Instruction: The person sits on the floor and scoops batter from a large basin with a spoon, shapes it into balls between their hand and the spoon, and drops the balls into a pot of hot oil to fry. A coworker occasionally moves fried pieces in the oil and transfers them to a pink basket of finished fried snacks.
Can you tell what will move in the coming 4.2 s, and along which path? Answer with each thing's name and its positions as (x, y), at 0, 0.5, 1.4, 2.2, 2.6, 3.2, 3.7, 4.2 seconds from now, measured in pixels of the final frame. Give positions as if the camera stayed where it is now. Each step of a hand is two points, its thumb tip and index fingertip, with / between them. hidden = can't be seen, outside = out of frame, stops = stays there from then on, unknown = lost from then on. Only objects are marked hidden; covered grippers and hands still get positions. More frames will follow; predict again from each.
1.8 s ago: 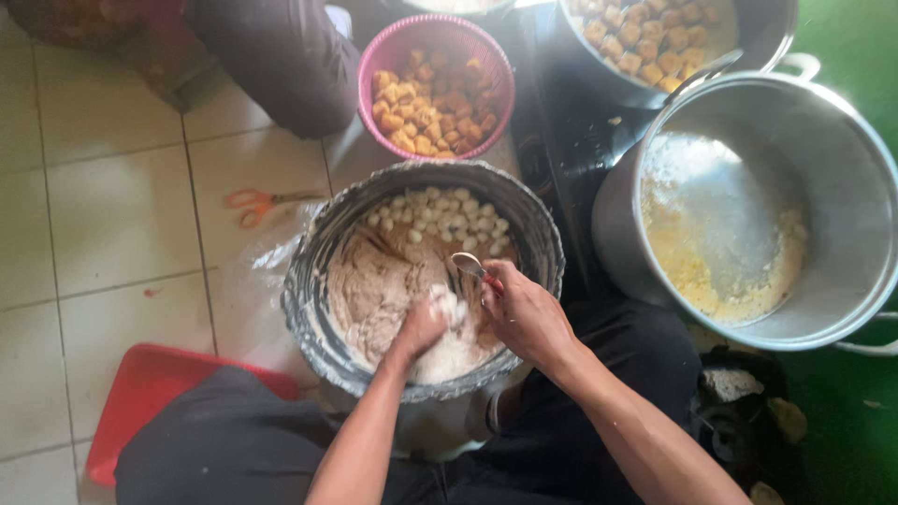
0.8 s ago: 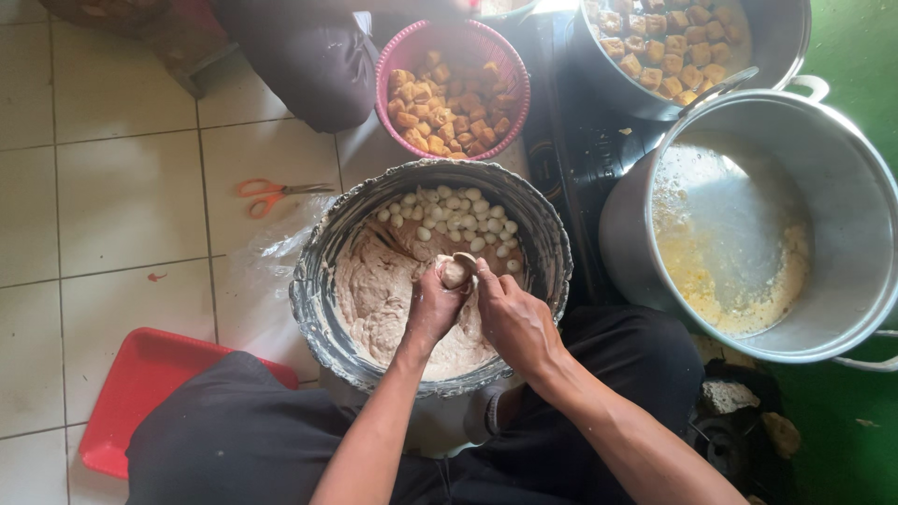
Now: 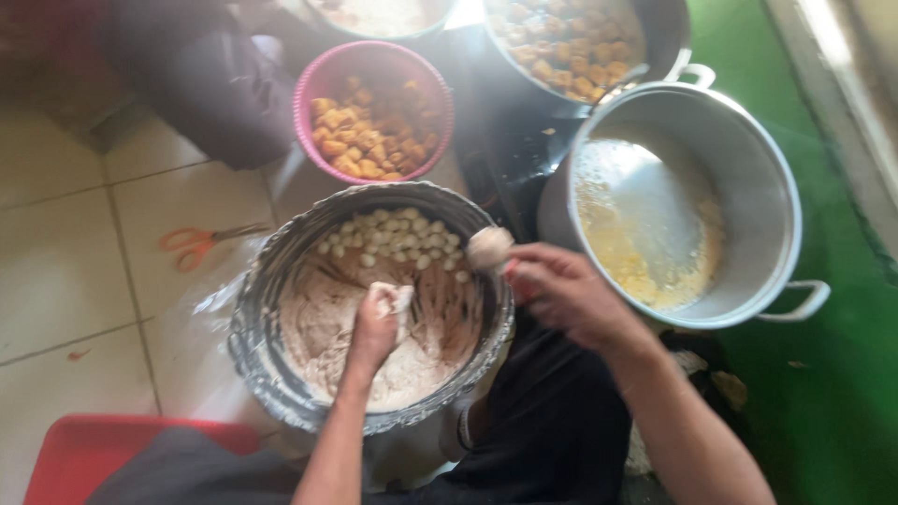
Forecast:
metal spoon with red handle: (505, 261) (682, 223) (701, 204) (423, 286) (424, 284) (419, 294) (434, 310) (659, 227)
pale batter ball: (488, 248) (672, 215) hidden hidden hidden hidden hidden hidden
pale batter ball: hidden hidden hidden (405, 308) (406, 305) (411, 301) (412, 303) (643, 219)
left hand: (401, 298)/(401, 293) (369, 306)/(382, 306) (451, 331)/(453, 331) (423, 312)/(408, 296) (429, 303)/(412, 291) (430, 305)/(420, 297) (433, 309)/(425, 303) (403, 304)/(394, 313)
right hand: (525, 270)/(510, 262) (679, 215)/(687, 204) (696, 227)/(710, 198) (443, 314)/(436, 281) (442, 310)/(437, 278) (437, 321)/(432, 288) (433, 320)/(424, 303) (654, 231)/(647, 229)

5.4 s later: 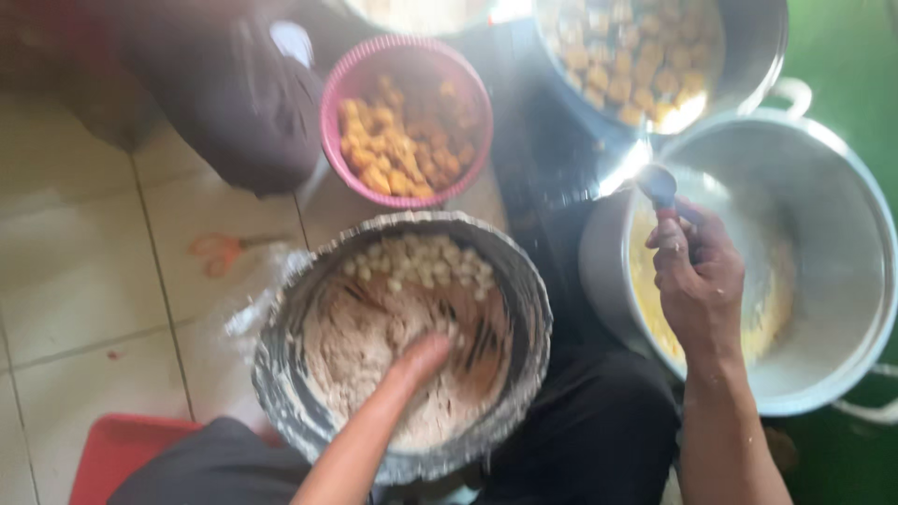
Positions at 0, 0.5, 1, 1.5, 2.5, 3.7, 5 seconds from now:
metal spoon with red handle: (661, 196) (575, 234) (478, 363) (474, 354) (460, 356) (468, 376) (694, 262)
left hand: (462, 341)/(470, 335) (433, 373)/(429, 347) (392, 348)/(401, 328) (464, 383)/(460, 358) (460, 358)/(449, 344) (466, 365)/(462, 354) (433, 312)/(433, 299)
right hand: (666, 229)/(667, 206) (581, 264)/(579, 233) (487, 384)/(489, 357) (485, 375)/(484, 348) (471, 386)/(472, 351) (465, 389)/(464, 364) (705, 285)/(699, 262)

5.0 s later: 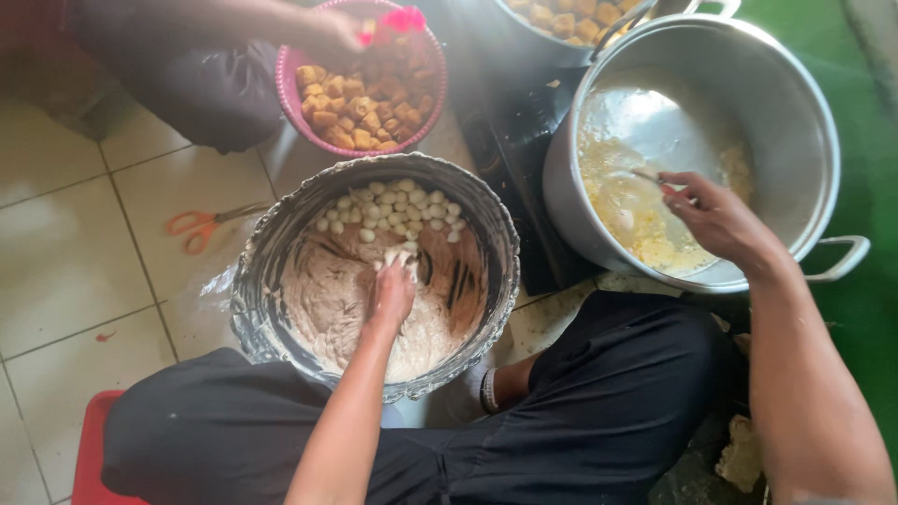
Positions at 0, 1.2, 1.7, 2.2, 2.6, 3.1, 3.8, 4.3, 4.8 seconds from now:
metal spoon with red handle: (651, 178) (441, 283) (437, 287) (447, 301) (607, 204) (696, 190) (742, 160) (541, 223) (448, 286)
pale batter ball: hidden (422, 293) (429, 292) (428, 292) (591, 186) hidden hidden hidden hidden
left hand: (410, 263)/(409, 250) (442, 299)/(430, 279) (445, 299)/(436, 287) (446, 299)/(441, 290) (422, 293)/(414, 298) (412, 288)/(403, 296) (430, 260)/(433, 251) (435, 336)/(431, 328) (441, 300)/(431, 289)
right hand: (662, 198)/(657, 179) (459, 312)/(454, 280) (452, 316)/(447, 283) (446, 313)/(444, 295) (619, 221)/(605, 216) (692, 194)/(701, 177) (735, 181)/(752, 158) (550, 249)/(548, 230) (468, 311)/(465, 282)

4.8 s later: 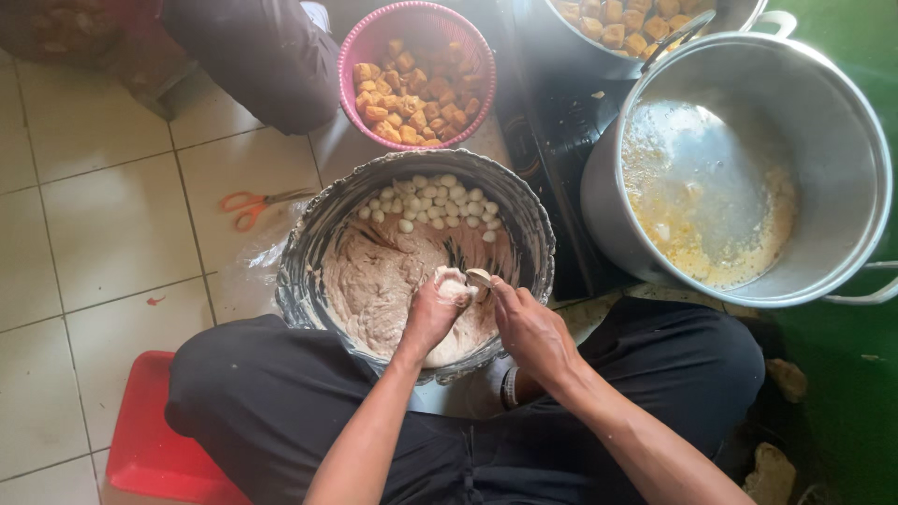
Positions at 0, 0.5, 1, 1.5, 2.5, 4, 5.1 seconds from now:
metal spoon with red handle: (481, 279) (475, 278) (480, 293) (667, 175) (692, 175) (532, 239) (479, 266)
pale batter ball: (450, 289) (457, 285) (464, 286) (648, 164) hidden hidden hidden
left hand: (471, 294)/(462, 283) (480, 291)/(471, 277) (482, 292)/(476, 291) (457, 283)/(443, 290) (407, 243)/(413, 224) (457, 319)/(455, 295) (478, 282)/(468, 268)
right hand: (498, 305)/(498, 277) (487, 301)/(486, 274) (482, 305)/(480, 289) (667, 187)/(656, 185) (690, 194)/(696, 184) (542, 261)/(544, 243) (491, 290)/(492, 263)

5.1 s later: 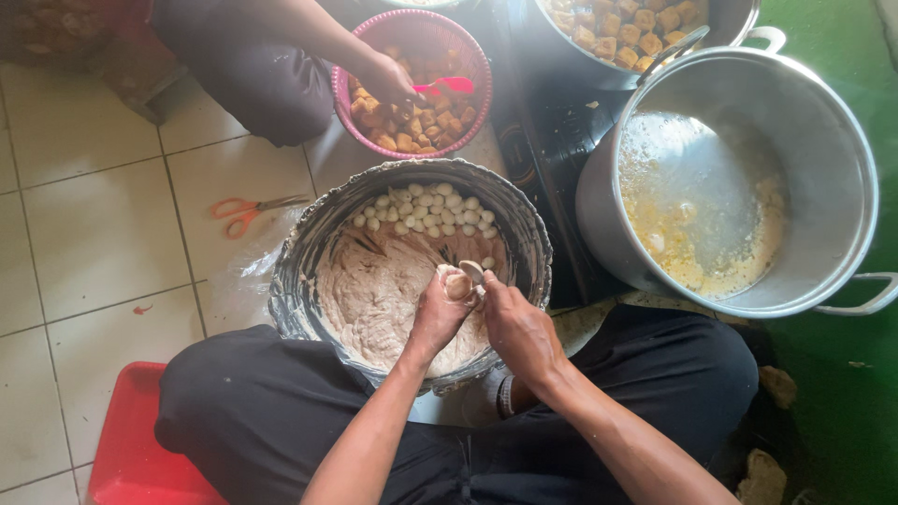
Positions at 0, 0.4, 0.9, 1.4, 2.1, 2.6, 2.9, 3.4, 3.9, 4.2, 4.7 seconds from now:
metal spoon with red handle: (476, 275) (495, 265) (488, 269) (471, 279) (469, 282) (476, 295) (522, 276) (724, 202) (716, 202) (756, 176) (610, 222)
pale batter ball: (457, 285) (454, 285) (451, 285) (447, 285) (456, 289) (459, 289) (504, 263) (711, 192) hidden hidden hidden
left hand: (474, 291)/(463, 277) (431, 309)/(435, 304) (462, 340)/(455, 325) (471, 292)/(460, 275) (476, 298)/(466, 286) (477, 297)/(471, 290) (469, 297)/(459, 300) (447, 288)/(433, 297) (465, 289)/(451, 292) (484, 271)/(480, 273) (466, 334)/(470, 329)
right hand: (487, 300)/(489, 272) (502, 281)/(506, 260) (498, 287)/(499, 263) (483, 306)/(482, 275) (482, 307)/(481, 280) (478, 307)/(476, 287) (542, 285)/(527, 281) (717, 198)/(728, 190) (712, 207)/(728, 192) (746, 193)/(770, 175) (620, 248)/(618, 231)

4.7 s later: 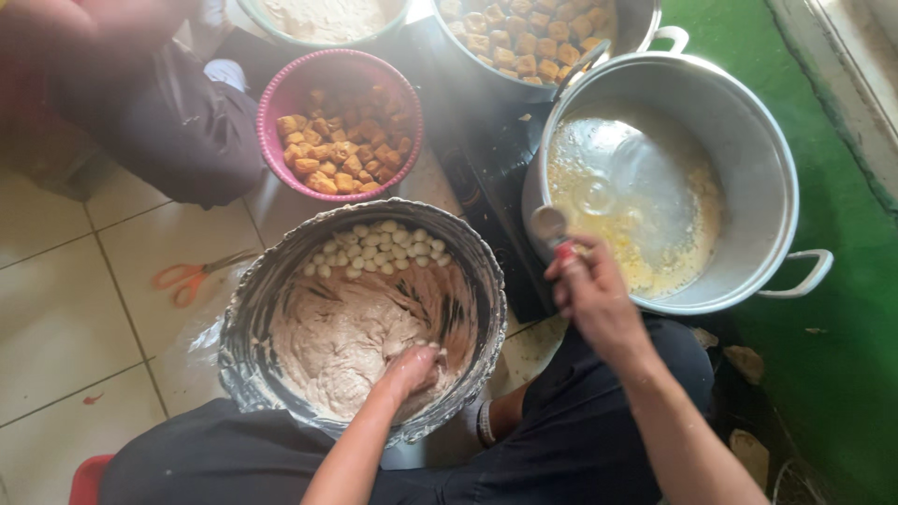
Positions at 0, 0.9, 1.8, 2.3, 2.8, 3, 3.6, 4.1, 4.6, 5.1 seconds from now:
metal spoon with red handle: (556, 236) (437, 304) (463, 326) (631, 191) (645, 168) (668, 159) (512, 248) (452, 302) (435, 303) (445, 319)
pale batter ball: hidden (412, 313) (443, 315) (615, 181) hidden hidden hidden hidden hidden hidden
pale batter ball: hidden hidden hidden hidden hidden hidden hidden (401, 312) (416, 312) (428, 313)
left hand: (441, 364)/(445, 357) (434, 313)/(420, 300) (442, 325)/(435, 321) (402, 318)/(402, 313) (374, 280)/(368, 280) (361, 280)/(358, 267) (412, 348)/(409, 334) (421, 311)/(408, 298) (440, 314)/(427, 302) (450, 316)/(442, 311)
right hand: (569, 261)/(566, 244) (455, 328)/(450, 301) (476, 323)/(462, 323) (618, 189)/(622, 185) (646, 183)/(652, 166) (665, 181)/(680, 163) (527, 274)/(526, 245) (463, 320)/(462, 294) (452, 323)/(449, 297) (448, 332)/(445, 311)

